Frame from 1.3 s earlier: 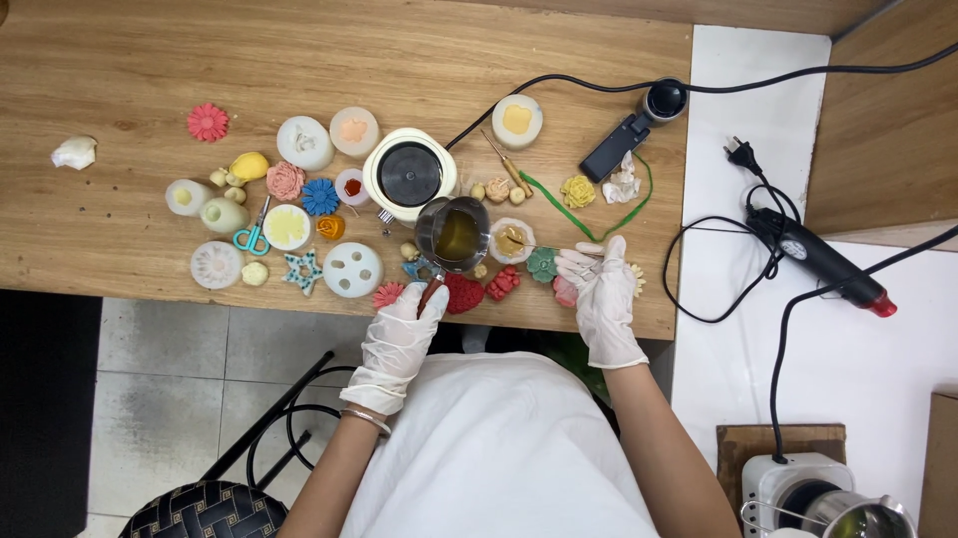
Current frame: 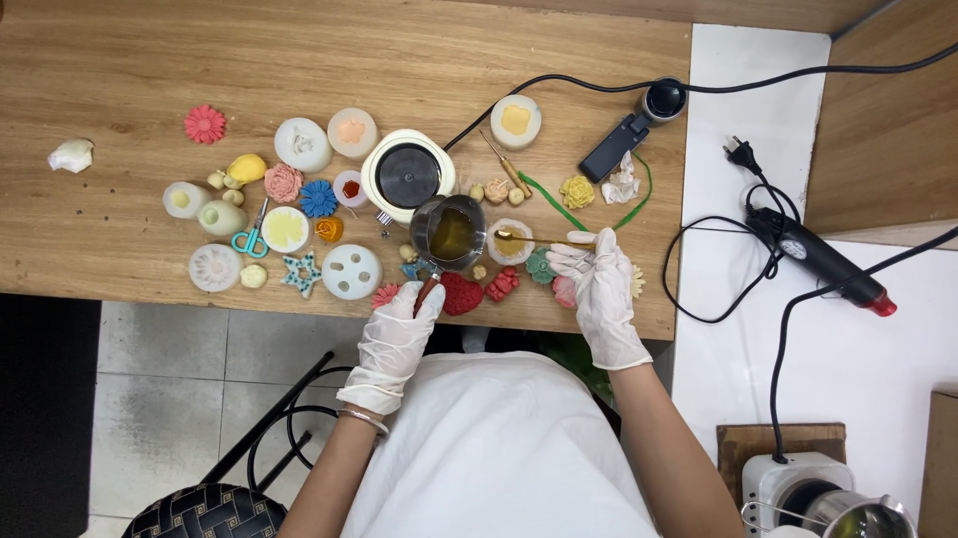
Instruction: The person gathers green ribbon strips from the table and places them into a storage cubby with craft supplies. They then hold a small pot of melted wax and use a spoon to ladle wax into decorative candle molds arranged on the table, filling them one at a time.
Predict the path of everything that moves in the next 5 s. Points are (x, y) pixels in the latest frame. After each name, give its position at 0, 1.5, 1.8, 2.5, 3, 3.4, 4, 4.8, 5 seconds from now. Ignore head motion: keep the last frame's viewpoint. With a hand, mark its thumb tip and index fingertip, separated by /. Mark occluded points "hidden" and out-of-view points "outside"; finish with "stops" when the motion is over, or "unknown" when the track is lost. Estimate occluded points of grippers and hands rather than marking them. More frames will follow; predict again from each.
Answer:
long gold spoon: (545, 241) (543, 252) (526, 251) (531, 248) (547, 253) (501, 255) (534, 249) (483, 263) (474, 269)
left hand: (438, 292)/(425, 292) (439, 291)/(429, 292) (446, 291)/(434, 294) (447, 295)/(435, 297) (439, 298)/(427, 295) (431, 295)/(421, 297) (421, 298)/(414, 293) (404, 298)/(404, 281) (398, 295)/(397, 285)
right hand: (613, 231)/(573, 237) (604, 245)/(576, 251) (589, 245)/(559, 247) (594, 242)/(565, 245) (614, 249)/(581, 253) (537, 249)/(517, 251) (596, 251)/(570, 249) (544, 264)/(516, 264) (526, 272)/(503, 269)

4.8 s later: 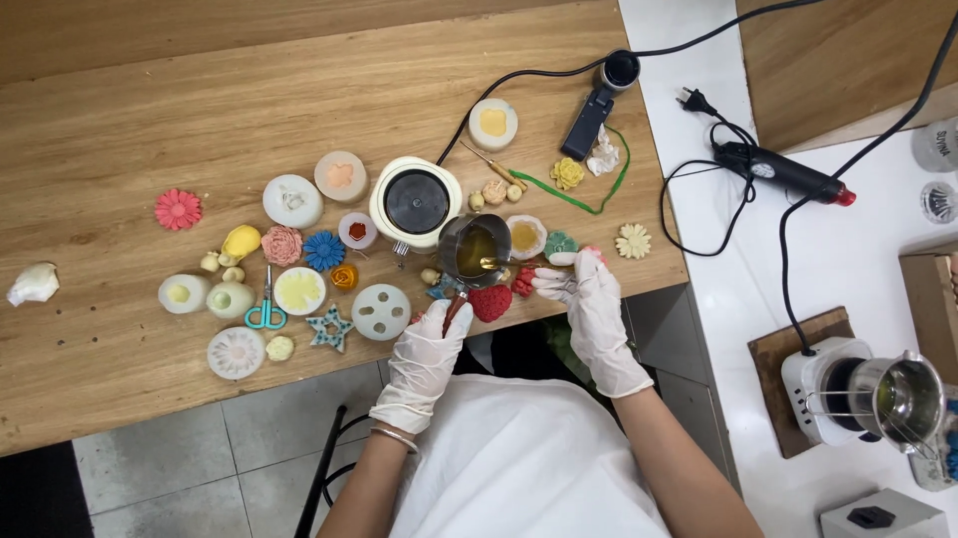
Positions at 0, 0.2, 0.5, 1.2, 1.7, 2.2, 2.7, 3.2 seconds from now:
long gold spoon: (528, 267) (520, 276) (538, 273) (562, 259) (539, 257) (570, 247) (564, 246) (544, 257)
left hand: (466, 321)/(457, 306) (463, 320)/(453, 312) (456, 327)/(453, 314) (468, 313)/(454, 312) (495, 306)/(481, 308) (496, 313)/(478, 312) (491, 313)/(473, 312) (497, 308)/(482, 309)
right hand: (590, 253)/(557, 261) (574, 264)/(545, 269) (602, 271)/(569, 272) (626, 258)/(590, 258) (589, 242)/(561, 249) (629, 235)/(596, 241) (625, 237)/(588, 246) (584, 243)/(557, 250)

